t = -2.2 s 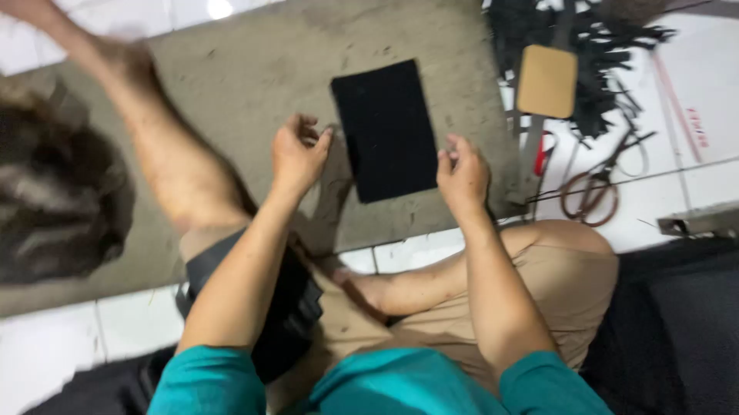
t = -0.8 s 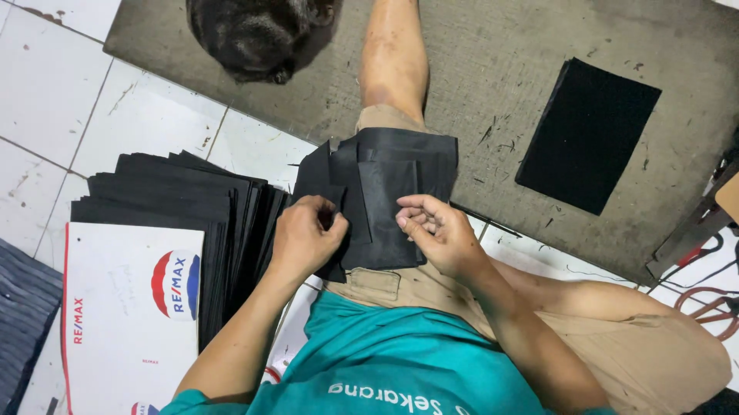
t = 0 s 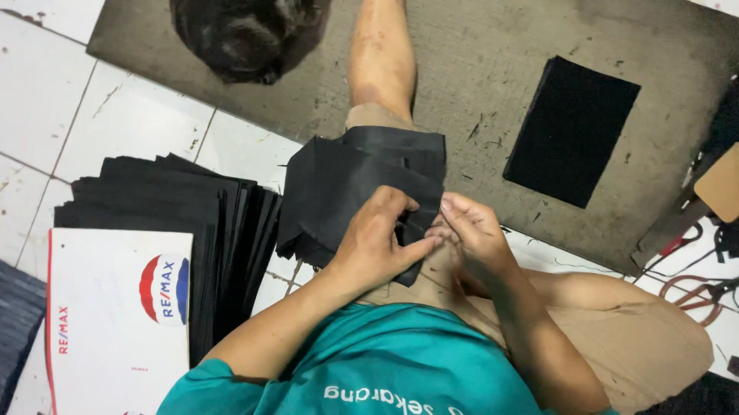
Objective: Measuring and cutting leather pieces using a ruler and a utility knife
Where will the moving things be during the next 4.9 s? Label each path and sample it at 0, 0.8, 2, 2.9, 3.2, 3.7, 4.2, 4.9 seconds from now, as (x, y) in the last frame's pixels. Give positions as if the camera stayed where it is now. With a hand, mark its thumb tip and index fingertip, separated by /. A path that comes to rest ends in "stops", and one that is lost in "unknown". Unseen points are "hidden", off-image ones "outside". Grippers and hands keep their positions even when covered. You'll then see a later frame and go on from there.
black leather sheet: (352, 202) (366, 193) (631, 232) (644, 117) (606, 115) (588, 116) stops
black leather sheet: hidden hidden (533, 229) (473, 238) stops
left hand: (432, 241)/(415, 207) (399, 212)/(400, 216) (540, 357)/(515, 230) (611, 71)/(633, 47) (574, 76)/(576, 65) (558, 80)/(551, 70) (558, 82)/(547, 74) (556, 85)/(548, 75)
right hand: (449, 206)/(432, 197) (424, 206)/(419, 196) (554, 258)/(572, 198) (590, 195)/(594, 184) (587, 184)/(592, 178) (575, 186)/(579, 178) (574, 191)/(586, 183) (570, 192)/(578, 186)

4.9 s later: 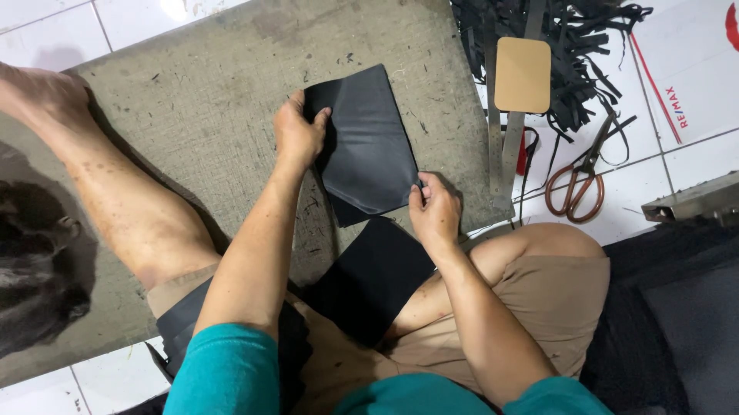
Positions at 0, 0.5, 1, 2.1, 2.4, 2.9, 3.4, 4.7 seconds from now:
black leather sheet: (372, 278) (372, 278) (372, 278) (385, 229) (368, 171) (359, 148) stops
left hand: (326, 111)/(313, 105) (331, 115)/(301, 92) (341, 176)/(284, 143) (335, 262)/(331, 246) (318, 133)/(306, 131) (340, 92)/(322, 89) (341, 90)/(324, 85) (331, 94)/(322, 73)
right hand: (412, 191)/(416, 179) (413, 190)/(419, 176) (412, 191)/(414, 172) (435, 199)/(435, 192) (421, 183)/(426, 175) (404, 191)/(402, 185) (400, 191)/(402, 187) (391, 197)/(397, 187)

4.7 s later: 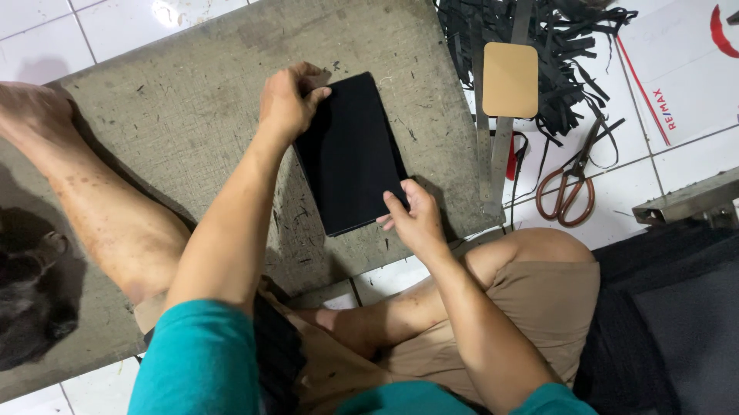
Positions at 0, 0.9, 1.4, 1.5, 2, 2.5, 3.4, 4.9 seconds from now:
black leather sheet: (350, 154) (354, 171) (358, 158) (358, 157) (355, 156) (355, 158) (353, 150) (356, 146)
left hand: (324, 96)/(315, 76) (306, 170)/(323, 158) (329, 107)/(326, 91) (328, 108)/(328, 89) (328, 106)/(326, 89) (330, 106)/(327, 90) (253, 287)/(237, 257) (346, 221)/(324, 210)
right hand: (386, 199)/(391, 189) (393, 225)/(410, 176) (410, 205)/(411, 191) (411, 203)/(412, 190) (410, 201)/(414, 189) (410, 200)/(415, 194) (406, 201)/(416, 188) (410, 193)/(415, 185)

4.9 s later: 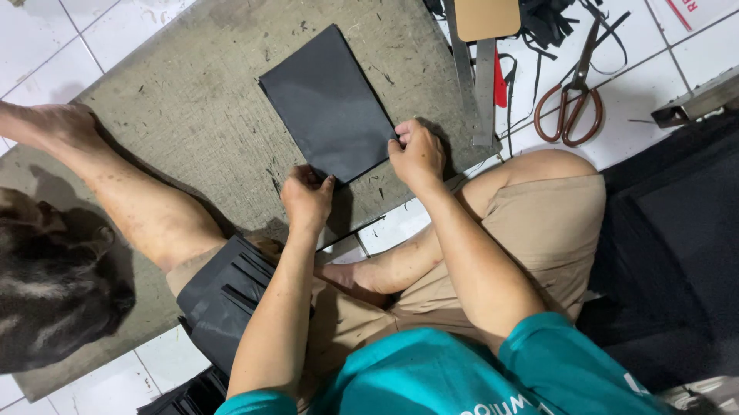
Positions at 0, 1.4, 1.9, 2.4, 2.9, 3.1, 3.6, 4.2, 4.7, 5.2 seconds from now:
black leather sheet: (331, 106) (332, 114) (332, 115) (326, 130) stops
thick stack of black leather sheets: (231, 305) (231, 305) (231, 305) (231, 305) (234, 349) (234, 354) (249, 371) (132, 283) (222, 200) (166, 52)
left hand: (333, 181)/(313, 174) (337, 184)/(318, 176) (336, 185)/(316, 177) (277, 248)/(256, 226) (231, 372)/(161, 324) (240, 372)/(169, 305) (236, 381)/(219, 341) (46, 371)/(39, 361) (117, 307)/(119, 267) (150, 146)/(104, 126)
right hand: (391, 144)/(397, 136) (396, 146)/(401, 137) (394, 147)/(399, 138) (318, 227)/(318, 209) (256, 322)/(257, 267) (249, 333)/(244, 295) (272, 346)/(263, 336) (344, 289)/(275, 234) (325, 186)/(319, 153) (254, 21)/outside

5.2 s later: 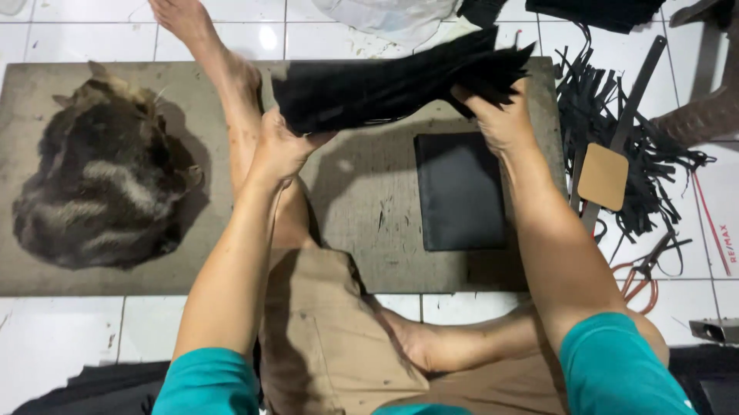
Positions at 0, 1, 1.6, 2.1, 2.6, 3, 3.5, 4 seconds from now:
thick stack of black leather sheets: (395, 83) (372, 92) (375, 91) (385, 118) (422, 215) (428, 228) (375, 124) (357, 84)
left hand: (338, 136)/(322, 104) (333, 113)/(316, 83) (338, 121)/(321, 111) (347, 141)/(330, 115) (344, 213)/(320, 166) (356, 229)/(360, 199) (324, 158)/(310, 130) (318, 108)/(301, 81)
right hand: (462, 99)/(471, 77) (420, 98)/(427, 66) (407, 104)/(420, 93) (450, 120)/(454, 87) (510, 202)/(489, 194) (538, 206)/(504, 212) (443, 164)/(474, 107) (403, 98)/(405, 81)

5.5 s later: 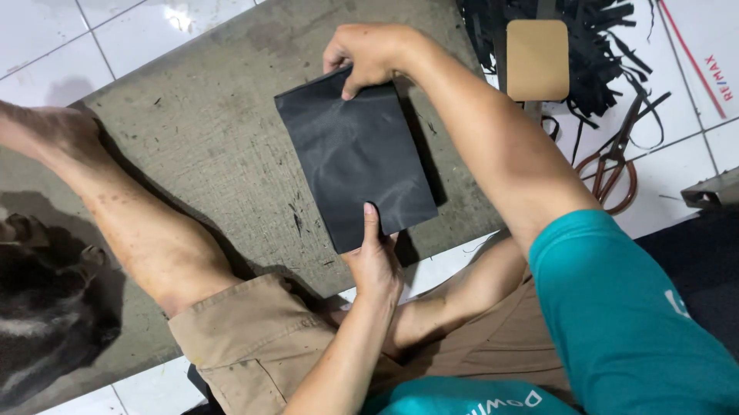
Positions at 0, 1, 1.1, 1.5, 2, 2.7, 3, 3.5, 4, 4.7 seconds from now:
thick stack of black leather sheets: (358, 156) (368, 154) (363, 152) (358, 151) (364, 157) (339, 218) stops
thin bunch of black leather sheets: (199, 383) (199, 383) (199, 383) (199, 383) (199, 383) (199, 383) (216, 385) outside (281, 385) outside
left hand: (367, 211)/(359, 200) (379, 204)/(375, 199) (373, 203)/(370, 197) (371, 204)/(374, 203) (376, 204)/(367, 208) (234, 380)/(214, 367) (237, 393)/(244, 393) outside (252, 354)/(245, 347) (227, 405)/(225, 391)
right hand: (355, 98)/(334, 83) (361, 102)/(340, 81) (356, 100)/(335, 80) (351, 100)/(326, 77) (361, 106)/(341, 87) (278, 305)/(262, 294) (279, 354)/(263, 342) (297, 371)/(284, 362) (313, 337)/(304, 298) (284, 380)/(294, 380)

